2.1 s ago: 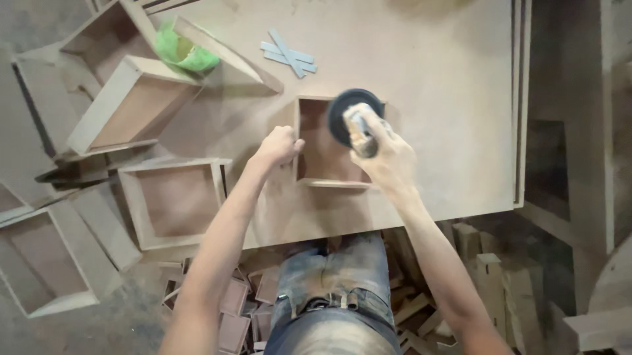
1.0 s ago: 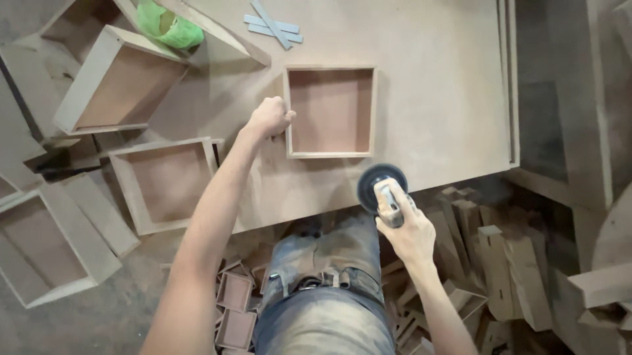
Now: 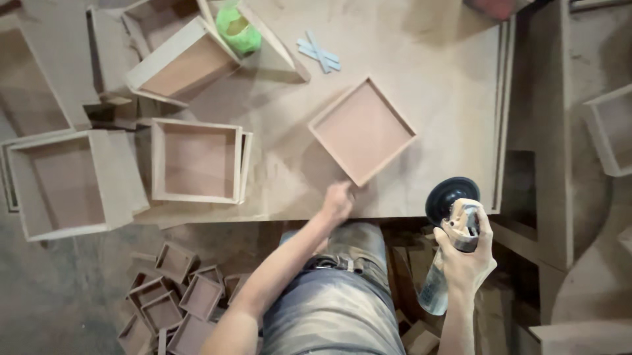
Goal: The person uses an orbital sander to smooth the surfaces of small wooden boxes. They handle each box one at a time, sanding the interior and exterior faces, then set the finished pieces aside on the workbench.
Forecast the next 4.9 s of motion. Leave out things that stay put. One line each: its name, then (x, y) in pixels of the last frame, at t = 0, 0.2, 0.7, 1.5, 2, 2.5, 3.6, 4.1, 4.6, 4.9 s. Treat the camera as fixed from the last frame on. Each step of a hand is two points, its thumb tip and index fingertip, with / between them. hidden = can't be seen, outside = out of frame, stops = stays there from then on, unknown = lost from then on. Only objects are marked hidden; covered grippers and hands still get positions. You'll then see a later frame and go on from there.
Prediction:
handheld sander with black disc: (456, 229) (434, 210) (364, 117) (429, 184) (416, 187) (387, 105) (360, 192) (329, 157) (356, 190) (385, 200)
shallow square wooden box: (362, 131) (366, 144) (371, 154) (369, 148) (365, 140) (356, 142) (371, 130) (372, 135) (371, 128) (367, 127)
left hand: (356, 176)/(364, 183) (358, 194)/(351, 198) (326, 152)/(319, 154) (325, 151)/(319, 158) (324, 124)/(319, 124) (322, 123)/(321, 120) (349, 98)/(347, 99) (347, 105)/(343, 107) (346, 99)/(345, 101) (344, 96)/(343, 98)
right hand: (437, 229)/(482, 208) (417, 214)/(455, 186) (353, 135)/(364, 99) (412, 193)/(442, 167) (397, 195)/(427, 172) (375, 119)/(394, 85) (347, 208)/(367, 180) (321, 174)/(329, 142) (346, 207)/(360, 177) (374, 215)/(392, 187)

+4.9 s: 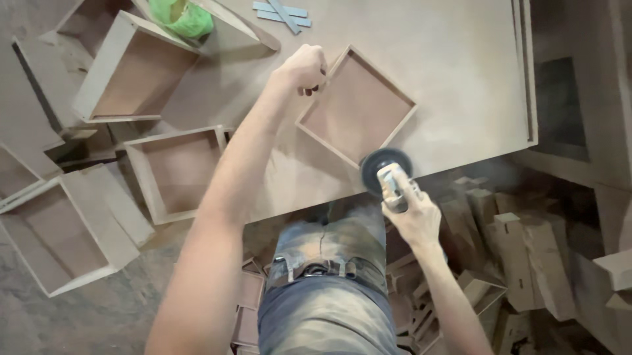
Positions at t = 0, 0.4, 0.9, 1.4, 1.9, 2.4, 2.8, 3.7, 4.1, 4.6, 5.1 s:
handheld sander with black disc: (393, 185) (452, 138) (509, 190) (504, 242) (524, 267) (528, 265) (537, 269) (538, 212) (445, 203) (481, 198) (487, 204)
shallow square wooden box: (357, 106) (352, 109) (353, 122) (357, 182) (344, 173) (409, 89) outside hidden hidden hidden hidden
small open wooden box: (180, 175) (180, 175) (180, 175) (180, 175) (180, 175) (180, 175) (180, 175) (180, 175) (221, 201) (321, 188) (363, 179)
left hand: (321, 80)/(322, 82) (321, 84)/(315, 86) (321, 98)/(321, 92) (337, 150)/(337, 150) (308, 152)/(304, 153) (376, 89)/(375, 69) outside (282, 193)/(267, 183) (273, 192)/(267, 198) (304, 175)/(303, 173) (352, 176)/(342, 143)
right hand: (385, 204)/(397, 170) (436, 156)/(465, 118) (486, 193)/(542, 169) (488, 230)/(543, 211) (498, 248)/(561, 243) (508, 259)/(561, 261) (522, 265)/(567, 268) (523, 202)/(597, 186) (433, 195)/(476, 169) (472, 198)/(523, 173) (472, 203)/(528, 180)

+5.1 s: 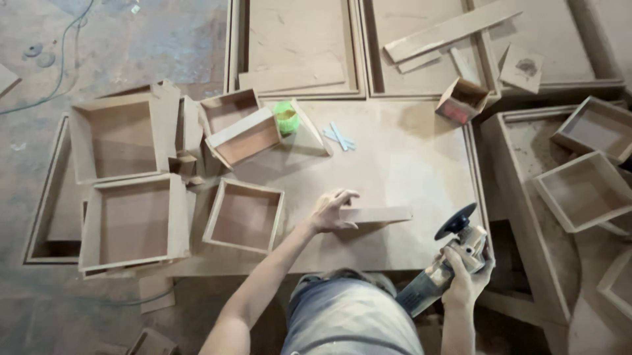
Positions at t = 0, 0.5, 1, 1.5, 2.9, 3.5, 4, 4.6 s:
handheld sander with black disc: (456, 256) (430, 230) (357, 227) (375, 224) (497, 285) (447, 257) (373, 228) (508, 282)
small open wooden box: (373, 216) (358, 207) (353, 200) (357, 188) (433, 186) (401, 201) (376, 196) (374, 174)
left hand: (354, 227)/(355, 198) (333, 216)/(338, 209) (339, 220)/(341, 211) (339, 223)/(339, 215) (362, 230)/(364, 218) (349, 235)/(353, 205) (349, 228)/(351, 213) (357, 237)/(359, 218)
right hand: (447, 251)/(481, 242) (417, 241)/(444, 210) (359, 251)/(357, 213) (373, 244)/(379, 206) (478, 286)/(519, 272) (431, 265)/(461, 237) (372, 250)/(373, 211) (491, 280)/(533, 262)

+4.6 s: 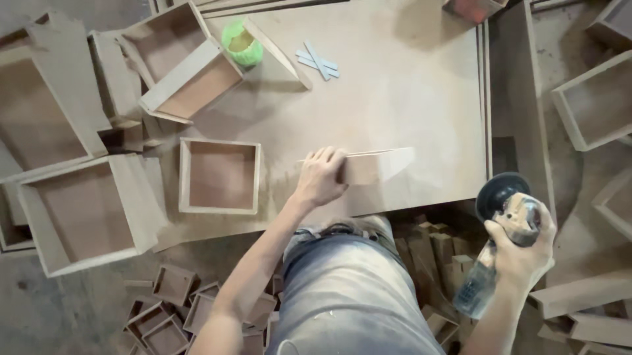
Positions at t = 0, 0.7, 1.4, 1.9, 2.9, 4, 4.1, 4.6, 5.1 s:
handheld sander with black disc: (507, 225) (410, 186) (384, 173) (362, 179) (406, 178) (504, 241) (496, 235) (428, 192) (342, 181)
left hand: (343, 182)/(343, 161) (325, 170)/(326, 151) (329, 168)/(327, 155) (322, 166)/(327, 154) (331, 170)/(332, 165) (331, 174)/(328, 161) (336, 178)/(336, 161) (313, 178)/(315, 153) (321, 167)/(324, 156)
right hand: (488, 222)/(538, 203) (397, 205)/(419, 161) (379, 195)/(387, 149) (365, 203)/(363, 160) (393, 201)/(416, 161) (482, 240)/(533, 226) (474, 234)/(524, 220) (413, 209)/(441, 168) (345, 206)/(337, 162)

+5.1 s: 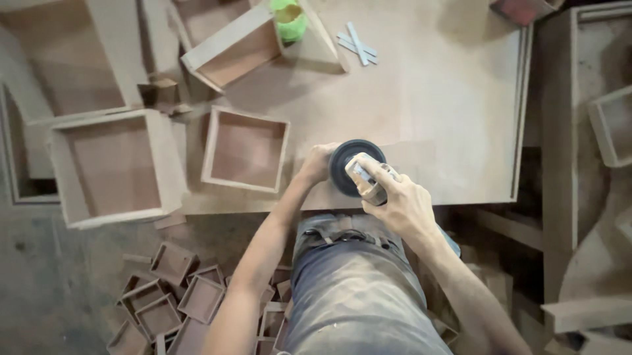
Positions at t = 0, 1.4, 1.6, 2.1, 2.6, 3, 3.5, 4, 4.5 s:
handheld sander with black disc: (366, 178) (486, 229) (475, 216) (492, 234) (468, 219) (432, 175) (339, 123) (376, 110) (354, 118)
small open wooden box: (383, 158) (376, 162) (379, 161) (368, 149) (361, 142) (365, 145) stops
left hand: (342, 161)/(347, 150) (339, 176)/(348, 151) (329, 170)/(338, 151) (329, 164)/(342, 160) (332, 171)/(326, 171) (343, 180)/(331, 177) (336, 180)/(333, 186) stops
right hand: (366, 204)/(364, 158) (465, 231)/(511, 208) (454, 220)/(499, 193) (471, 231)/(521, 209) (449, 223)/(489, 201) (419, 188)/(443, 157) (338, 145)/(334, 111) (367, 128)/(379, 89) (353, 140)/(352, 105)

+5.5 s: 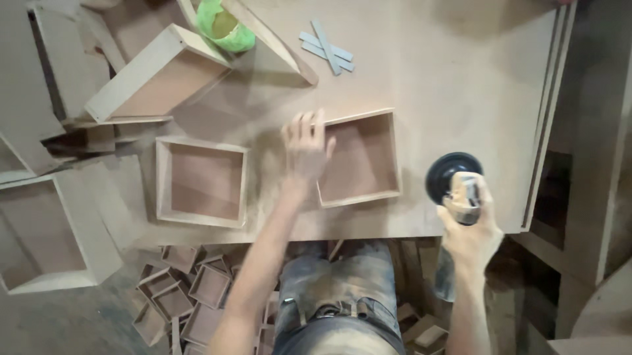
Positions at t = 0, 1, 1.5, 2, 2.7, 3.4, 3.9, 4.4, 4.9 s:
handheld sander with black disc: (459, 199) (413, 156) (428, 206) (393, 239) (325, 167) (339, 190) (327, 173) (327, 173) (342, 202)
small open wooden box: (355, 159) (360, 155) (363, 154) (357, 152) (369, 144) (365, 145) (367, 144) (366, 146) (363, 150)
left hand: (330, 140)/(318, 117) (328, 130)/(328, 130) (331, 127)/(329, 125) (344, 119)/(330, 121) (351, 115)/(341, 110) stops
right hand: (441, 205)/(483, 175) (397, 171)/(425, 135) (408, 216)/(442, 190) (377, 253)/(403, 229) (315, 190)/(323, 154) (330, 212)/(340, 177) (316, 196)/(327, 161) (316, 195)/(328, 158) (332, 224)/(346, 189)

